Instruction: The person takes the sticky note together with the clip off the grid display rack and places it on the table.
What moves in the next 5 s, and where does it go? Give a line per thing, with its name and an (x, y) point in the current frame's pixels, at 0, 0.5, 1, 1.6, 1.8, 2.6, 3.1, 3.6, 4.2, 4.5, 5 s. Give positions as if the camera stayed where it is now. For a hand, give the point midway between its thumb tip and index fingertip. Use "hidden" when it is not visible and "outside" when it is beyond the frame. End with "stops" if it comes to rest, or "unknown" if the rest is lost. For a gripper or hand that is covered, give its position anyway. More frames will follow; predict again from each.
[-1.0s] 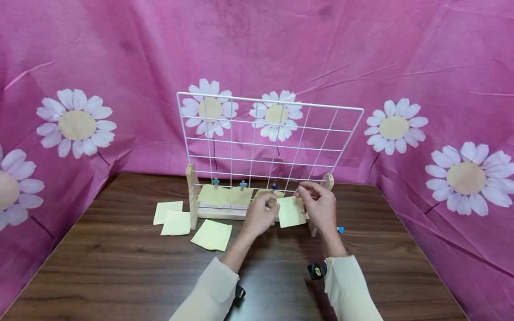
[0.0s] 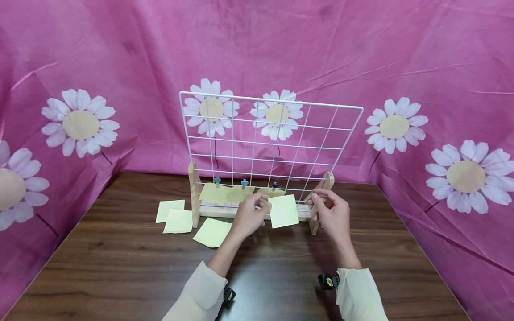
yellow sticky note: (284, 211) (276, 212) (273, 214) (267, 217) (264, 218) (254, 225) (251, 228) (251, 231) stops
wooden clip with teal ornament: (309, 198) (318, 203) (322, 208) (326, 212) (327, 213) (327, 216) (327, 217) stops
left hand: (276, 203) (269, 205) (264, 206) (259, 209) (257, 210) (248, 218) (245, 223) (243, 225) (242, 223) stops
right hand: (319, 194) (328, 199) (331, 203) (337, 207) (339, 209) (338, 212) (340, 216) (337, 222) (337, 222) (338, 222) (330, 227)

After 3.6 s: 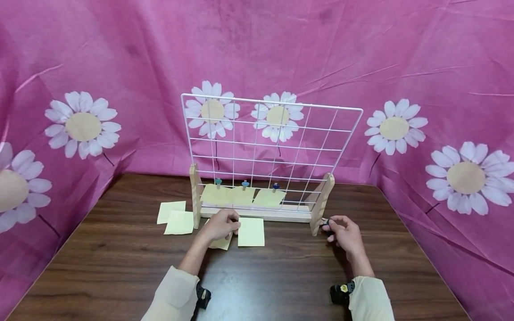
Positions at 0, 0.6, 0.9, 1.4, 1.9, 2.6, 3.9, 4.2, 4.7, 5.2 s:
left hand: (244, 226) (243, 224) (244, 224) (246, 223) (250, 213) (256, 205) (261, 198) (263, 198) stops
right hand: (338, 223) (338, 224) (338, 223) (331, 228) (326, 228) (313, 218) (288, 191) (285, 189) (280, 186) (277, 186)

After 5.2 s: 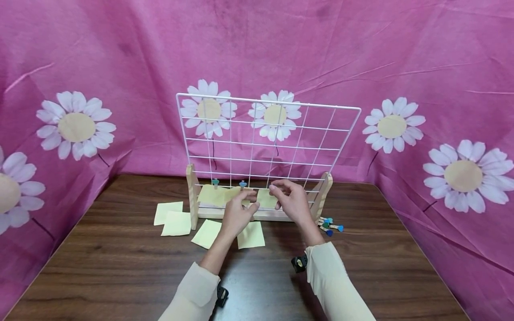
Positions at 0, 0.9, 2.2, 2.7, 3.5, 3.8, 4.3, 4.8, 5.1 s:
yellow sticky note: (267, 198) (268, 201) (270, 207) (269, 207) (271, 208) (270, 209) (271, 213) (269, 216) (268, 219)
wooden clip with navy ornament: (272, 188) (272, 190) (274, 191) (277, 189) (282, 194) (285, 196) (293, 199) (301, 201) (308, 204)
left hand: (263, 199) (266, 200) (265, 201) (263, 201) (264, 203) (263, 204) (262, 207) (261, 212) (260, 215)
right hand: (275, 186) (277, 187) (280, 185) (284, 183) (290, 188) (293, 190) (301, 194) (311, 197) (318, 200)

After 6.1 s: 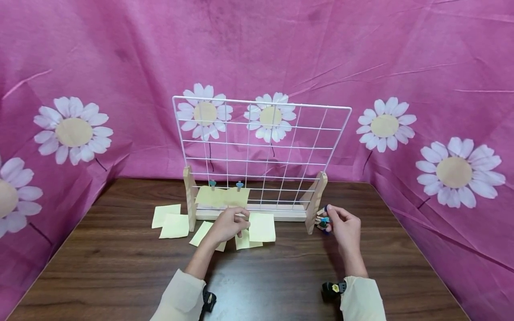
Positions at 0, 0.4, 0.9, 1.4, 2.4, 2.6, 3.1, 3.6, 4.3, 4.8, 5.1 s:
left hand: (255, 222) (255, 225) (254, 226) (253, 227) (244, 220) (238, 217) (232, 208) (228, 198) stops
right hand: (334, 208) (336, 213) (338, 219) (338, 224) (335, 220) (334, 219) (328, 221) (319, 221) (303, 212) (285, 205) (273, 198)

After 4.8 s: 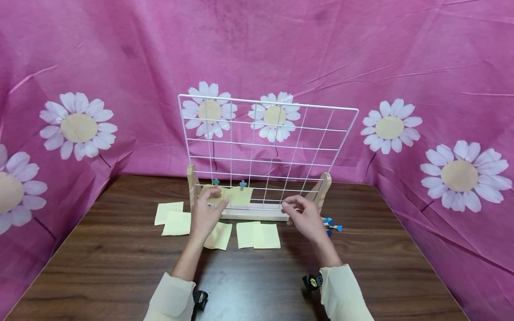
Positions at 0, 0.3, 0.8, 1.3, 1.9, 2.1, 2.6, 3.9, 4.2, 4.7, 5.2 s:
right hand: (288, 205) (277, 198) (264, 195) (254, 190) (247, 187) (245, 187) (244, 184) (245, 186) (246, 186) (248, 185) (250, 184)

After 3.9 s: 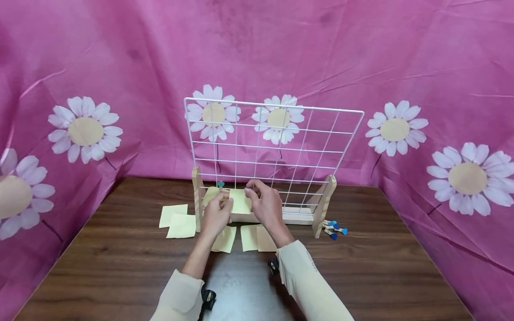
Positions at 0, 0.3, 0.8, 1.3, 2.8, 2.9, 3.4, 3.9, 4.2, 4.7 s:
yellow sticky note: (240, 201) (240, 201) (241, 204) (243, 204) (244, 209) (244, 211) (243, 220) (240, 223) (240, 225) (240, 228)
wooden clip with light blue ornament: (247, 191) (248, 192) (249, 190) (250, 190) (279, 198) (282, 200) (299, 207) (316, 212) (328, 216) (332, 222)
left hand: (236, 199) (236, 200) (236, 203) (236, 203) (237, 211) (237, 213) (235, 221) (234, 227) (233, 229) (232, 232)
right hand: (250, 189) (250, 189) (253, 188) (255, 186) (288, 197) (291, 199) (308, 206) (327, 211) (339, 215) (347, 221)

